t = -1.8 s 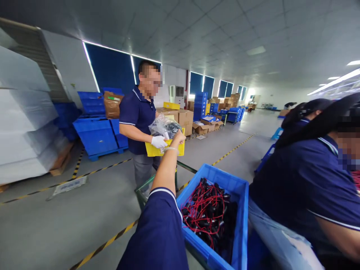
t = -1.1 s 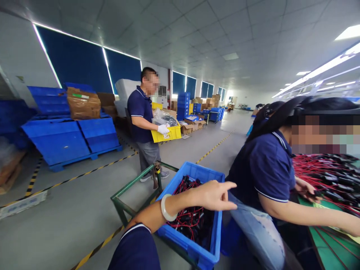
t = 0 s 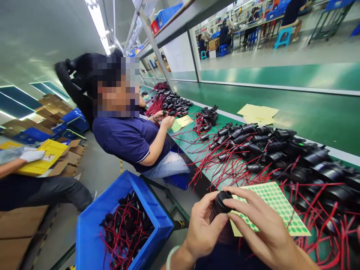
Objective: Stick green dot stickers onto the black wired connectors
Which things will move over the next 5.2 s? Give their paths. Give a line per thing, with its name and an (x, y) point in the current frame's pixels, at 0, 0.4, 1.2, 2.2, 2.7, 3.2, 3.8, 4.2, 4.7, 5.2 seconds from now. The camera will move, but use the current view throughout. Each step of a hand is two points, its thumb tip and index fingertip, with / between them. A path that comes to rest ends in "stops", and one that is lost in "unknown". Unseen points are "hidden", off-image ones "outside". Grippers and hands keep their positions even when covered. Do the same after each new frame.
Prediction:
black connector with red wires: (222, 204) (226, 202) (300, 190) hidden hidden hidden hidden hidden hidden hidden
yellow sheet of green dot stickers: (267, 210) (267, 210) (267, 210) (249, 192) (246, 193) (257, 208) (261, 207) (262, 208) (262, 208) (264, 211)
green dot sticker: (225, 202) (233, 202) (305, 176) hidden hidden hidden hidden hidden hidden hidden
left hand: (229, 215)/(227, 196) (231, 213)/(229, 193) (237, 181)/(235, 169) (238, 206)/(237, 198) (229, 202)/(230, 196) (229, 207)/(228, 205) (234, 206)/(234, 202) (236, 208)/(234, 203) (234, 206)/(226, 208) (236, 204)/(228, 204)
right hand: (234, 215)/(223, 204) (236, 204)/(240, 196) (292, 199)/(302, 166) unknown

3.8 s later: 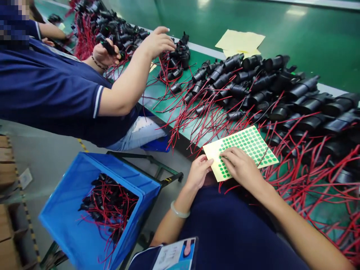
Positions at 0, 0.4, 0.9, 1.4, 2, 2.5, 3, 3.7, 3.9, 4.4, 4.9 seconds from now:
black connector with red wires: (176, 89) (176, 89) (176, 89) (176, 89) (176, 89) (176, 89) (169, 84) (198, 144) (206, 152) (203, 157) (202, 154)
green dot sticker: hidden hidden hidden hidden hidden hidden hidden (217, 154) (217, 164) (212, 166) (211, 160)
left hand: (215, 159)/(214, 155) (217, 161)/(214, 157) (215, 161)/(207, 163) (217, 158)/(209, 159) (215, 158)/(209, 159) (169, 95)/(168, 93) (172, 88)/(171, 79) (204, 155)/(204, 127) (209, 166)/(212, 138) (207, 168)/(213, 142) (206, 165)/(211, 139)
right hand: (223, 158)/(219, 157) (222, 160)/(217, 157) (223, 159)/(219, 157) (225, 158)/(223, 159) (223, 159)/(222, 161) (237, 149)/(236, 150) (245, 141)/(244, 142) (229, 155)/(223, 158) (230, 163)/(223, 163) (226, 168)/(218, 170) (222, 167)/(211, 165)

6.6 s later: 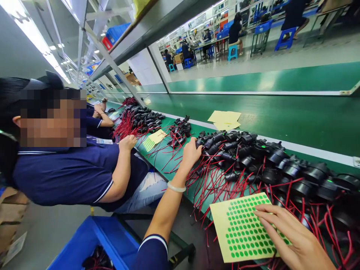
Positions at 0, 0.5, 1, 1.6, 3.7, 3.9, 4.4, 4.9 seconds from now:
black connector with red wires: hidden hidden hidden hidden (156, 173) (188, 212) (203, 251) (201, 249)
green dot sticker: hidden hidden hidden hidden hidden (234, 227) (213, 269) (209, 264)
left hand: (200, 146)/(198, 140) (207, 219)/(207, 222) (234, 247)/(234, 244) (236, 248)/(242, 244) (161, 178)/(154, 162) (193, 225)/(189, 199) (208, 268)/(209, 233) (206, 267)/(205, 232)
right hand: (266, 226)/(256, 216) (251, 225)/(243, 221) (238, 239)/(233, 238) (240, 243)/(236, 243) unknown

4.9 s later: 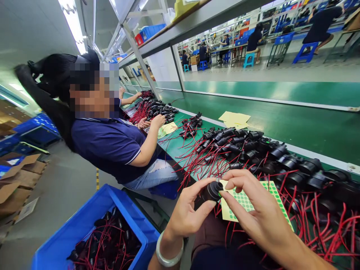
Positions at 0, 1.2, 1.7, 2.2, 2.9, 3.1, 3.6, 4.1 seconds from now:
black connector with red wires: (213, 191) (205, 184) (194, 138) (214, 130) hidden hidden hidden hidden
green dot sticker: (219, 194) (210, 183) hidden hidden hidden hidden hidden hidden
left hand: (215, 203)/(217, 181) (205, 191)/(207, 174) (195, 142)/(194, 136) (215, 126)/(213, 126) (231, 204)/(228, 183) stops
right hand: (226, 192)/(226, 193) (231, 192)/(223, 186) (260, 201)/(255, 194) unknown

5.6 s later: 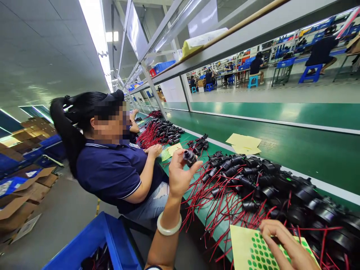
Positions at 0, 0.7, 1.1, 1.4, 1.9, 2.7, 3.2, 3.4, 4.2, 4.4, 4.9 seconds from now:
black connector with red wires: (190, 158) (242, 235) (242, 241) (239, 242) (235, 242) (232, 238) (237, 240) (241, 230) (258, 240) (256, 241) (252, 248)
green dot sticker: hidden (254, 256) (251, 255) (242, 253) (237, 254) (235, 239) (244, 245) (247, 232) (266, 248) (264, 248) (257, 256)
left hand: (201, 160)/(191, 155) (245, 247)/(248, 225) (240, 247)/(245, 225) (235, 247)/(241, 225) (231, 249)/(236, 226) (232, 242)/(236, 229) (237, 245)/(243, 233) (242, 238)/(246, 223) (253, 248)/(264, 233) (252, 249)/(264, 234) (246, 254)/(260, 242)

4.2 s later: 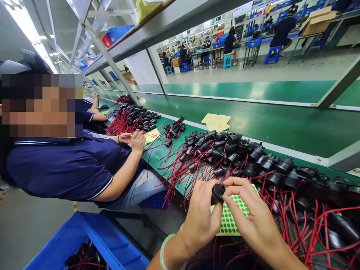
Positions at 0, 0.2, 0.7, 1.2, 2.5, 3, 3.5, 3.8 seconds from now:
black connector with red wires: (218, 194) (216, 195) (213, 200) (209, 201) (210, 150) hidden hidden hidden
green dot sticker: (222, 197) (220, 198) (215, 204) (211, 203) hidden hidden hidden hidden
left hand: (216, 201)/(223, 187) (215, 202)/(222, 188) (209, 206)/(219, 195) (206, 208)/(215, 196) (213, 153)/(210, 145) (206, 172)/(206, 171) (215, 227)/(213, 229) (221, 230)/(221, 228)
right hand: (226, 196)/(224, 199) (227, 197)/(225, 196) (223, 209)/(216, 205) (216, 209)/(213, 204) (243, 191)/(241, 183) (250, 200)/(247, 194) (230, 216)/(226, 216) (223, 224)/(219, 223)

